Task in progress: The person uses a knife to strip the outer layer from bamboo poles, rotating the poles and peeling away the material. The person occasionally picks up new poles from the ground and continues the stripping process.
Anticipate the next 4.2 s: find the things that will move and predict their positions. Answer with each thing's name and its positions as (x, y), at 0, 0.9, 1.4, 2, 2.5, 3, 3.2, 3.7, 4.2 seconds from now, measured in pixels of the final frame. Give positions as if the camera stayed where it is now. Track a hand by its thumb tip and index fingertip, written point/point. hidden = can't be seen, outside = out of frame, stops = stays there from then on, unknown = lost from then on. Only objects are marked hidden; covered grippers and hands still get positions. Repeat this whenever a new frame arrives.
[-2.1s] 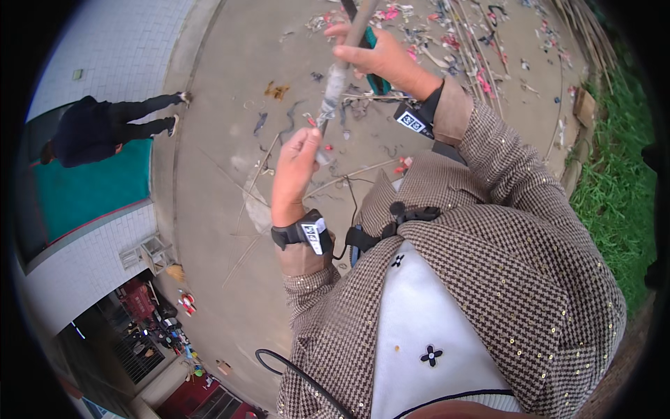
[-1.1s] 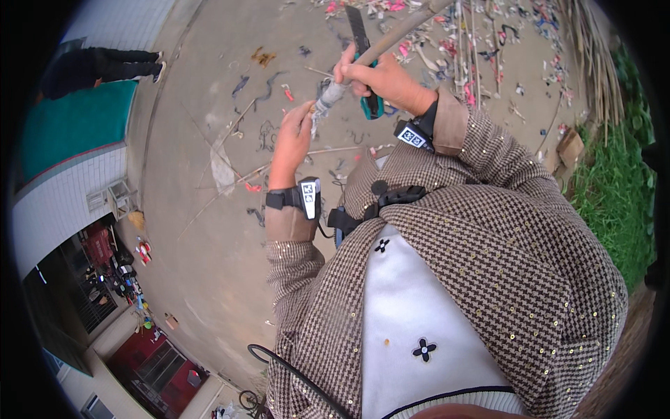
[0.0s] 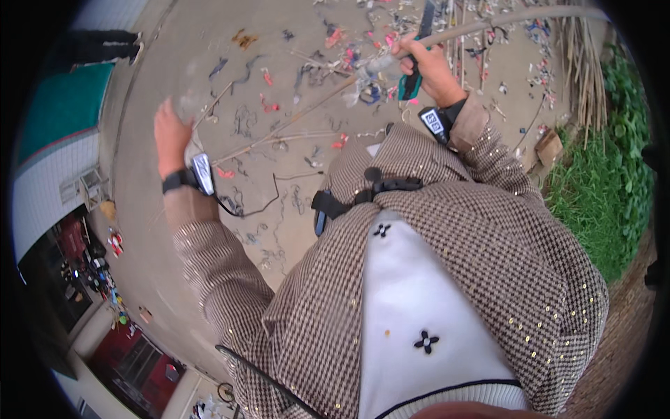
long curved bamboo pole: (403, 50) (383, 41) (385, 42) (380, 49) (382, 49) (374, 53) (376, 48) stops
teal utility knife: (416, 58) (397, 48) (391, 49) (386, 53) stops
translucent plastic wrapping strip: (372, 69) (346, 62) (343, 69) (336, 76) stops
left hand: (183, 107)/(173, 92) (334, 81)/(328, 78) (331, 85)/(335, 85) (325, 88)/(329, 90) (326, 88)/(330, 93) (322, 93)/(323, 95) (311, 105)/(313, 108) (328, 101)/(326, 100) (333, 90)/(332, 92)
right hand: (406, 42)/(401, 48) (378, 31)/(373, 39) (370, 42)/(368, 51) (365, 50)/(363, 59) (362, 52)/(365, 60) (357, 56)/(361, 63) (363, 48)/(362, 57) stops

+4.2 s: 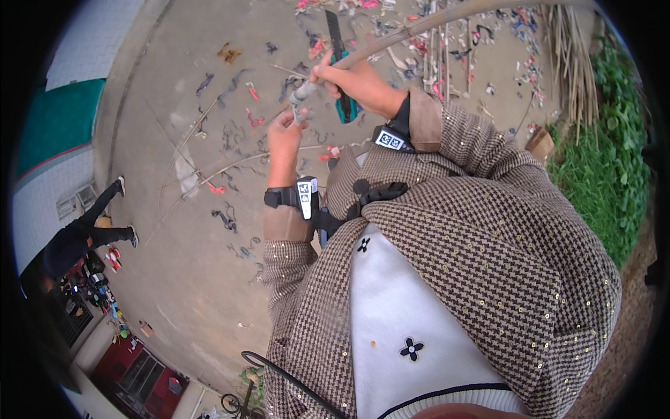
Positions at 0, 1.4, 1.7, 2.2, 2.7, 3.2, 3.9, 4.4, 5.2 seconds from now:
long curved bamboo pole: (337, 66) (342, 64) (339, 64) (330, 69) (326, 77) stops
left hand: (303, 110)/(303, 112) (295, 107)/(287, 100) (296, 105)/(286, 97) (292, 105)/(274, 100) (292, 116)/(275, 105) (283, 119)/(274, 118) (275, 120)/(272, 115) (264, 122)/(258, 118) (285, 117)/(281, 116)
right hand: (317, 73)/(322, 81) (328, 61)/(326, 70) (323, 60)/(321, 73) (312, 71)/(314, 80) (305, 88)/(314, 86) (306, 82)/(310, 88) (311, 81)/(315, 89) (317, 76)/(321, 84) (309, 82)/(315, 89)

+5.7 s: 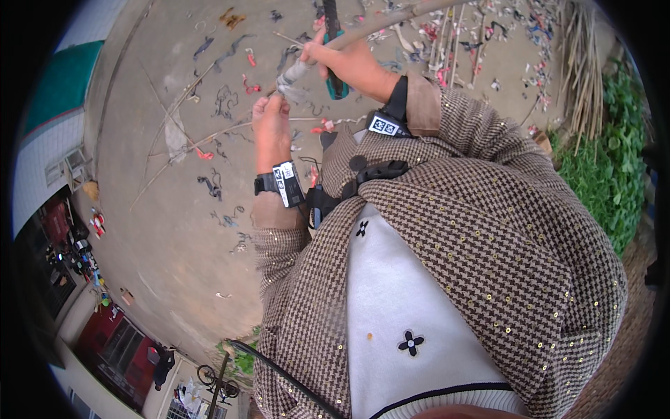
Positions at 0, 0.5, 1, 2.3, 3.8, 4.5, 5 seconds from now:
long curved bamboo pole: (325, 50) (325, 61) (325, 75) (323, 62) (319, 55) (324, 49) (316, 62)
teal utility knife: (334, 49) (330, 54) (315, 62) (326, 56) (330, 49) (336, 49) (320, 54)
translucent plastic wrapping strip: (290, 80) (289, 83) (289, 90) (284, 88) (286, 82) (290, 74) (273, 93)
left hand: (280, 95)/(269, 98) (279, 97)/(273, 89) (287, 88)/(282, 82) (265, 101)/(265, 99) (278, 99)/(269, 94) (271, 99)/(270, 96) (255, 92)/(271, 85)
right hand: (307, 50)/(309, 60) (304, 71)/(307, 67) (294, 94)/(294, 84) (299, 72)/(295, 71) (299, 61)/(307, 66) (303, 52)/(304, 59) (293, 74)/(299, 69)

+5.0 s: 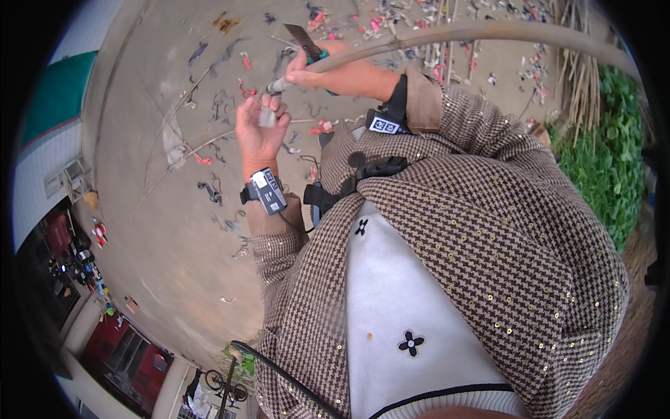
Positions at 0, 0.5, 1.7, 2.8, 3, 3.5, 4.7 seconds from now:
long curved bamboo pole: (314, 67) (321, 62) (298, 77) (281, 47) (280, 49) (293, 65) (293, 49)
translucent plastic wrapping strip: (272, 100) (272, 95) (253, 110) (266, 70) (266, 74) (258, 99) (270, 76)
left hand: (254, 99)/(270, 92) (253, 96)/(256, 85) (240, 90)/(238, 85) (260, 94)/(266, 87) (264, 94)/(269, 92) (217, 104)/(229, 97) (276, 108)/(280, 103)
right hand: (291, 80)/(298, 74) (294, 72)/(305, 74) (299, 72)/(298, 77) (287, 23)/(277, 36) (289, 24)/(280, 38) (290, 61)/(289, 69) (297, 33)/(291, 45)

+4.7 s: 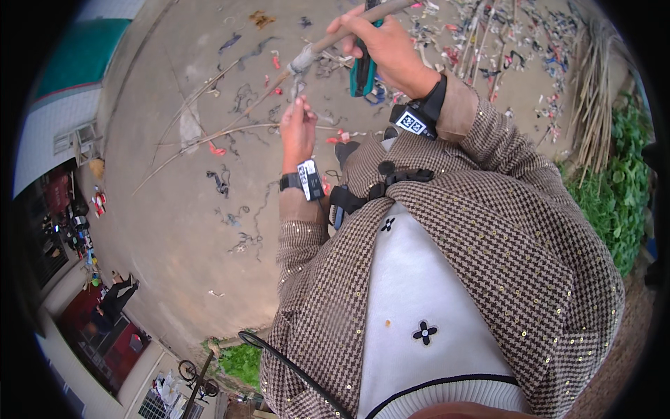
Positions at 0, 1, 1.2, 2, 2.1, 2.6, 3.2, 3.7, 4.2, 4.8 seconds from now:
long curved bamboo pole: (337, 37) (347, 38) (347, 37) (347, 56) (346, 58) (368, 49) (337, 35) (339, 29) (342, 51) (337, 42)
teal utility knife: (366, 48) (372, 51) (372, 51) (369, 52) (368, 53) (375, 54) (360, 35) (362, 33) (363, 44) (366, 35)
translucent plastic wrapping strip: (300, 68) (309, 63) (304, 66) (301, 80) (307, 79) (316, 73) (295, 61) (306, 68) (273, 74) (297, 64)
left hand: (300, 100)/(305, 96) (303, 86)/(288, 87) (310, 80)/(296, 87) (286, 88)/(284, 86) (295, 89)/(294, 86) (291, 79)/(301, 82) (249, 90)/(252, 78) (328, 91)/(328, 95) (226, 85)/(227, 87) (300, 89)/(293, 76)
right hand: (344, 23)/(336, 33) (353, 27)/(343, 38) (352, 28)/(342, 38) (346, 56)/(342, 58) (350, 58)/(345, 60) (358, 50)/(357, 52) (336, 33)/(333, 38) (336, 23)/(332, 32) (339, 52)/(342, 54) (345, 33)/(342, 38)

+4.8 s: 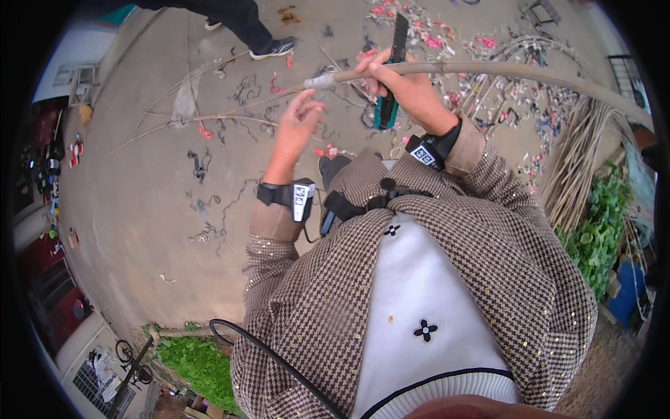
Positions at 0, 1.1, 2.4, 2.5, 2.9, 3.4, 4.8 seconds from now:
long curved bamboo pole: (364, 73) (366, 94) (395, 80) (394, 85) (384, 105) (388, 97) (391, 94)
teal utility knife: (393, 75) outside hidden hidden hidden hidden hidden
translucent plastic wrapping strip: (320, 82) (302, 107) (325, 101) (316, 93) (285, 94) (332, 102) (290, 80)
left hand: (310, 104)/(306, 89) (322, 110)/(316, 85) (328, 126)/(333, 124) (277, 108)/(295, 106) (245, 79)/(245, 81) (327, 129)/(322, 115) (263, 73)/(253, 48)
right hand: (375, 67)/(370, 71) outside (404, 70)/(389, 73) (401, 77)/(390, 83) (388, 100)/(387, 112) (394, 90)/(394, 101) (407, 83)/(407, 97)

